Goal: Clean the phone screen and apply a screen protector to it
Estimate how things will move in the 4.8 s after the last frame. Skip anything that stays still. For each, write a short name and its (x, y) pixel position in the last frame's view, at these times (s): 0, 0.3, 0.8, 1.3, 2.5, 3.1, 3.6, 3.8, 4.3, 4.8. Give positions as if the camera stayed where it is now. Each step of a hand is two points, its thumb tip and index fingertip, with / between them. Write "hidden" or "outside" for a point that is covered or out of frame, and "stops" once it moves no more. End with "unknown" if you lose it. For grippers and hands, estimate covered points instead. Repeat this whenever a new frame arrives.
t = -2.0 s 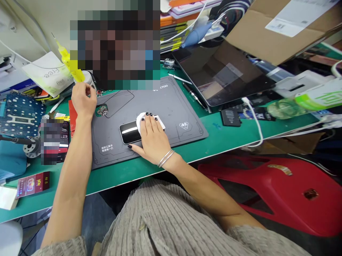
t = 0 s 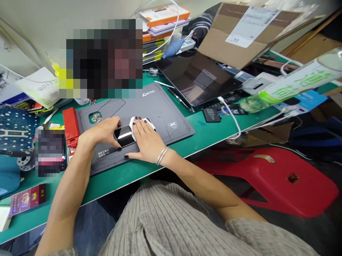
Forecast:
white cleaning wipe: (137, 124) (136, 125) (119, 132) (140, 125) (151, 125) (155, 119) (150, 115) stops
black smartphone: (130, 134) (129, 134) (137, 131) (132, 134) (134, 133) (136, 131) (130, 127) (130, 125) (132, 128) (133, 131)
right hand: (125, 156)/(133, 124) (124, 158)/(132, 125) (110, 171)/(114, 136) (125, 156)/(134, 128) (143, 143)/(144, 131) (159, 119)/(152, 124) (140, 110)/(144, 113) stops

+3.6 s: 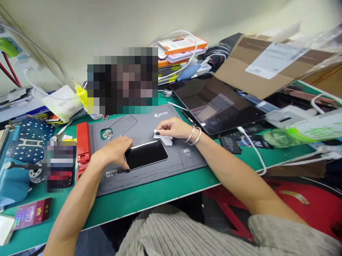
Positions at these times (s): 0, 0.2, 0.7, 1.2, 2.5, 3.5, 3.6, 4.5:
white cleaning wipe: (164, 138) (164, 137) (164, 138) (163, 139) (160, 138) (152, 140) (151, 143) (148, 152)
right hand: (155, 132)/(157, 134) (155, 133)/(158, 135) (155, 132)/(157, 134) (155, 133)/(157, 135) (152, 134)/(154, 135) (153, 140)/(153, 143) (153, 142)/(152, 145) (150, 154)/(152, 157)

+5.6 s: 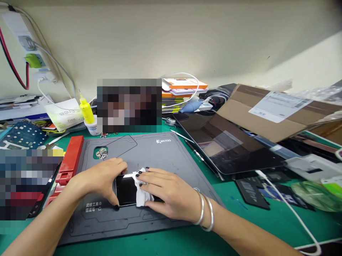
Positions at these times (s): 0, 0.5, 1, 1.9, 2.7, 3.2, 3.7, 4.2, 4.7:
white cleaning wipe: (142, 188) (133, 189) (120, 201) (120, 198) (120, 196) (122, 189) (122, 193) stops
black smartphone: (137, 189) (140, 188) (144, 183) (145, 182) (146, 183) stops
left hand: (116, 207)/(123, 178) (114, 207)/(122, 179) (116, 205)/(130, 170) (113, 209)/(129, 166) (113, 207)/(128, 164) (113, 206)/(131, 164) (115, 205)/(131, 167) (113, 201)/(132, 169) (113, 199)/(130, 174)
right hand: (143, 201)/(141, 192) (136, 203)/(130, 190) (120, 210)/(115, 196) (123, 206)/(116, 203) (124, 205)/(116, 198) (128, 200)/(119, 189) (126, 226)/(116, 191) outside/(117, 193) outside/(118, 190)

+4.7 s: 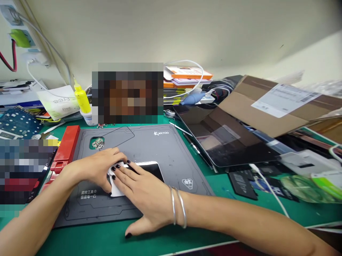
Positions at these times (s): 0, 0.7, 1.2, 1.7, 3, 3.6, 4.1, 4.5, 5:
white cleaning wipe: (117, 181) (117, 181) (117, 181) (118, 182) (131, 177) (138, 174) (142, 169) (142, 171) (144, 173)
left hand: (108, 187)/(125, 164) (109, 187)/(124, 166) (108, 187)/(123, 167) (109, 189)/(123, 168) (112, 194)/(123, 166) stops
right hand: (124, 239)/(113, 179) (125, 237)/(113, 180) (126, 236)/(114, 179) (125, 241)/(115, 180) (126, 237)/(131, 175) (128, 227)/(138, 172) (129, 221)/(141, 169) (131, 223)/(142, 170) (131, 227)/(144, 171)

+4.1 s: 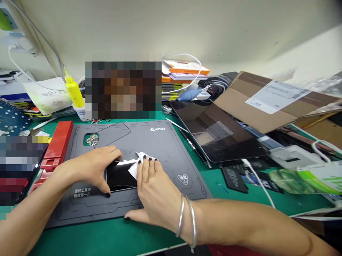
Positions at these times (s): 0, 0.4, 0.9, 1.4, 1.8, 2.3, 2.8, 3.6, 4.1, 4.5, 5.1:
white cleaning wipe: (138, 166) (138, 168) (140, 170) (139, 166) (139, 165) (138, 175) (136, 172) (133, 176) (134, 178) (135, 173) (131, 184)
left hand: (106, 194)/(118, 164) (107, 193)/(118, 164) (107, 193)/(118, 165) (107, 195)/(118, 165) (108, 193)/(118, 165) (107, 194)/(118, 165) (108, 193)/(118, 164) (108, 193)/(118, 164) (107, 194)/(118, 164) (140, 198)/(143, 156) (144, 203)/(156, 164)
right hand: (124, 218)/(137, 166) (126, 221)/(138, 167) (126, 224)/(139, 168) (127, 220)/(138, 165) (127, 222)/(139, 167) (129, 236)/(137, 172) (129, 251)/(134, 173) outside/(130, 178) outside/(131, 180) stops

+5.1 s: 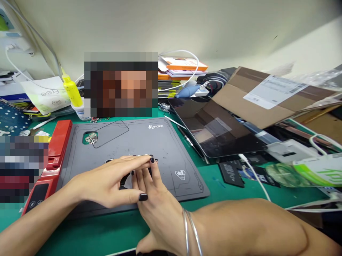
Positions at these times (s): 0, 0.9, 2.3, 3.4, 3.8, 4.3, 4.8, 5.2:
white cleaning wipe: (130, 181) (132, 176) (134, 189) (135, 195) (143, 167) (139, 164) (142, 159) (139, 166)
left hand: (141, 197)/(152, 160) (150, 183)/(150, 148) (141, 204)/(123, 196) (122, 174)/(112, 176) (112, 142)/(109, 155) (115, 155)/(106, 163) (113, 157)/(108, 164) (113, 157)/(108, 165)
right hand: (134, 254)/(130, 177) (121, 251)/(130, 207) (134, 224)/(144, 184) (129, 194)/(139, 185) (142, 183)/(137, 171) (145, 189)/(137, 173) (146, 179)/(140, 173) (146, 183)/(141, 180)

